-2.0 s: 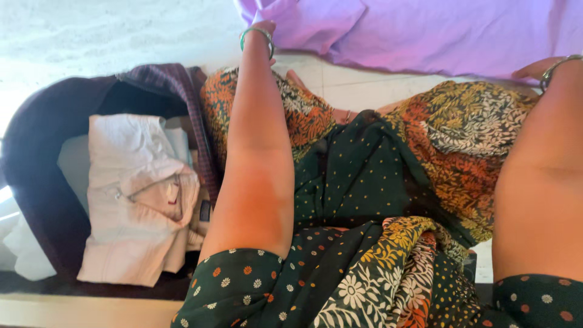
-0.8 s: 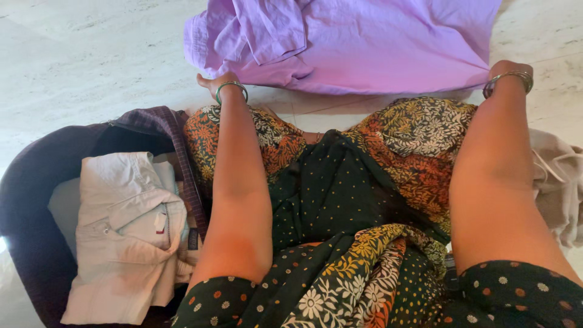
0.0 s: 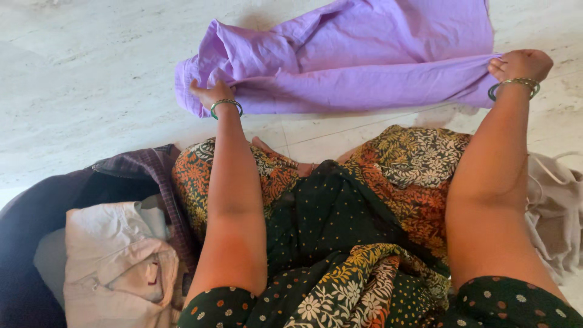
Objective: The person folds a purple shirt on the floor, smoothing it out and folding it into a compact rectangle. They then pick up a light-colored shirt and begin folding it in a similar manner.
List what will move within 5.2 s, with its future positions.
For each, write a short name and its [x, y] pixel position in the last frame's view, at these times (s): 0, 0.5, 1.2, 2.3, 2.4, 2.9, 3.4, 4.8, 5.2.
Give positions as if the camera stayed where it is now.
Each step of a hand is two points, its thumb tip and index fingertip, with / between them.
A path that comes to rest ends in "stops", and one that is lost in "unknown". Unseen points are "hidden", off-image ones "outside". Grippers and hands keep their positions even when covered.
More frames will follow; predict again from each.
purple button-up shirt: [351, 62] [344, 41] [346, 47] [335, 61] [335, 61] [339, 63] [340, 60] [344, 54] [346, 51]
left hand: [218, 77]/[194, 80] [209, 60]/[186, 68] [294, 70]/[283, 46] [309, 90]/[299, 68] [309, 91]/[299, 69] [309, 93]/[298, 71] [309, 95]/[298, 73] [308, 91]/[299, 69] [307, 90]/[297, 68]
right hand: [512, 52]/[510, 53] [495, 21]/[504, 16] [394, 47]/[410, 26] [501, 64]/[500, 67] [491, 63]/[495, 64] [465, 71]/[473, 69] [488, 62]/[492, 60] [396, 17]/outside [419, 19]/outside

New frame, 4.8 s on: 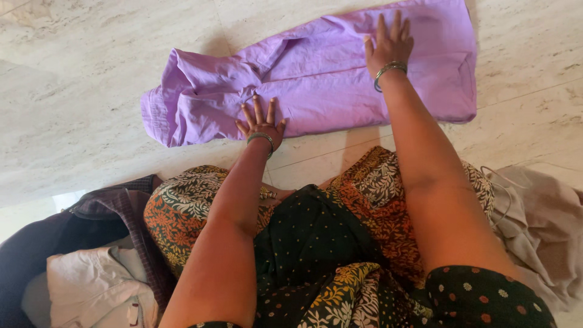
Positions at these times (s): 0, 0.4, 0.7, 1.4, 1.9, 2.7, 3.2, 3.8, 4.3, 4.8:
purple button-up shirt: [319, 80] [320, 77] [321, 77] [321, 77] [322, 77] [325, 78] [321, 73] [318, 91] [317, 99] [314, 97]
left hand: [286, 120]/[274, 98] [284, 120]/[273, 98] [284, 120]/[273, 97] [282, 120]/[273, 97] [284, 119]/[274, 96] [279, 116]/[268, 95] [206, 74]/[203, 45] [197, 100]/[196, 85] [239, 107]/[230, 85] [284, 116]/[272, 92]
right hand: [369, 39]/[385, 14] [393, 38]/[403, 16] [410, 36]/[424, 14] [430, 30]/[446, 9] [431, 29]/[447, 10] [425, 23]/outside [442, 17]/[440, 2] [462, 61]/[470, 51] [443, 92]/[457, 89] [396, 88]/[420, 65]

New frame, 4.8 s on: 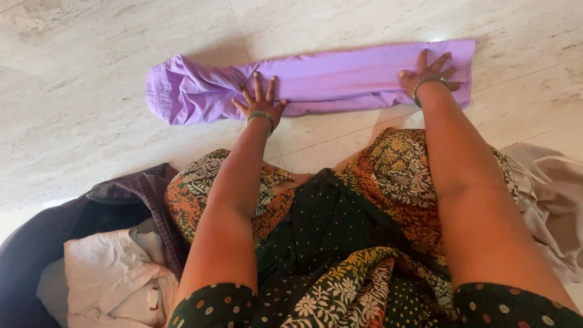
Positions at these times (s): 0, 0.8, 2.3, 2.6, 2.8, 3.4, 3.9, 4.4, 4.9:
purple button-up shirt: [317, 82] [309, 63] [311, 78] [305, 75] [302, 77] [309, 78] [308, 81] stops
left hand: [287, 101]/[275, 76] [277, 88]/[264, 63] [264, 148]/[248, 129] [280, 132]/[268, 107] [277, 126]/[267, 99] [285, 121]/[277, 93] [288, 119]/[277, 92] [288, 123]/[282, 94] [290, 121]/[282, 92]
right hand: [400, 73]/[424, 50] [423, 45]/[447, 25] [424, 78]/[436, 76] [427, 62]/[452, 62] [419, 60]/[452, 60] [432, 73]/[445, 69] [426, 66]/[462, 62] [424, 71]/[453, 62] [442, 67]/[452, 61]

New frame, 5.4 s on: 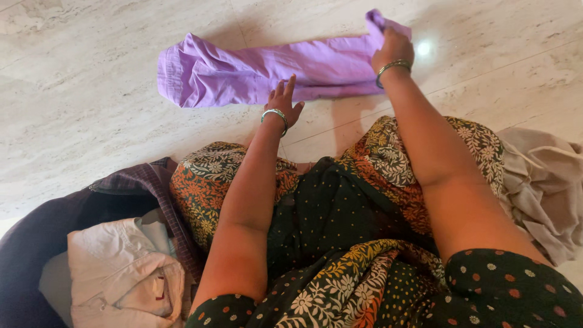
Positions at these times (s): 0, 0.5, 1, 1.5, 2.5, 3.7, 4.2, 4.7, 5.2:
purple button-up shirt: [291, 70] [288, 71] [285, 69] [289, 69] [315, 72] [271, 70] [272, 68] [277, 56] [296, 70]
left hand: [302, 105]/[293, 75] [304, 105]/[295, 74] [304, 104]/[295, 75] [304, 106]/[295, 76] [309, 100]/[302, 82] [310, 91]/[295, 75] [312, 92]/[297, 74] [313, 103]/[301, 75] [284, 99]/[278, 72]
right hand: [380, 50]/[386, 37] [396, 37]/[399, 41] [373, 58]/[387, 55] [389, 39]/[391, 39] [417, 59]/[430, 48] [318, 64]/[312, 52] [305, 81]/[300, 59] [308, 92]/[311, 59] [345, 88]/[324, 66]

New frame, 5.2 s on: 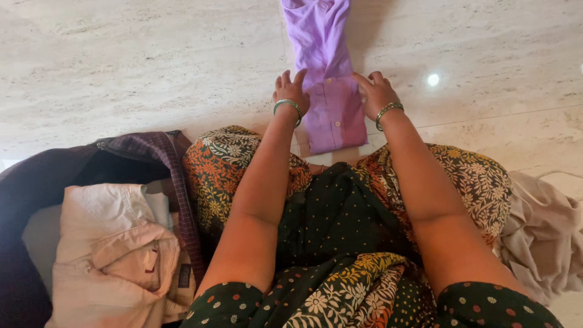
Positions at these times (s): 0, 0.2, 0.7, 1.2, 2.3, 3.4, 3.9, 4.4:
purple button-up shirt: [325, 73] [327, 73] [331, 73] [330, 74] [336, 104] [322, 117] [318, 117] [310, 119]
left hand: [306, 98]/[307, 71] [298, 119]/[310, 88] [310, 122]/[329, 101] [317, 130]/[328, 109] [337, 133]/[335, 131] [330, 102]/[319, 91] [311, 88]/[305, 91] [289, 93]/[285, 95]
right hand: [368, 101]/[352, 75] [375, 103]/[351, 78] [378, 116]/[349, 93] [375, 125]/[348, 103] [370, 105]/[364, 111] [338, 98]/[342, 89] [332, 101]/[333, 81] [307, 125]/[302, 98]

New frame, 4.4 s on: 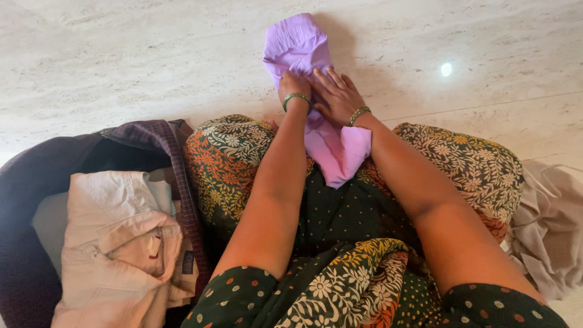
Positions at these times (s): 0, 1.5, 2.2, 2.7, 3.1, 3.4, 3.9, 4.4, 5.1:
purple button-up shirt: [319, 102] [321, 102] [344, 94] [343, 92] [339, 96] [336, 96] [330, 92] [332, 94] [336, 83]
left hand: [297, 76]/[293, 78] [301, 127]/[320, 86] [332, 157]/[331, 137] [333, 108]/[327, 111] [320, 78]/[314, 74] [308, 77]/[293, 73] [315, 84]/[292, 86] [312, 85]/[296, 89] [311, 84]/[309, 84]
right hand: [317, 107]/[312, 79] [361, 126]/[349, 128] [374, 83]/[372, 93] [370, 72]/[374, 77] [355, 82]/[361, 70] [355, 82]/[363, 64] [325, 96]/[328, 68] [316, 107]/[313, 82] [322, 116]/[318, 82]

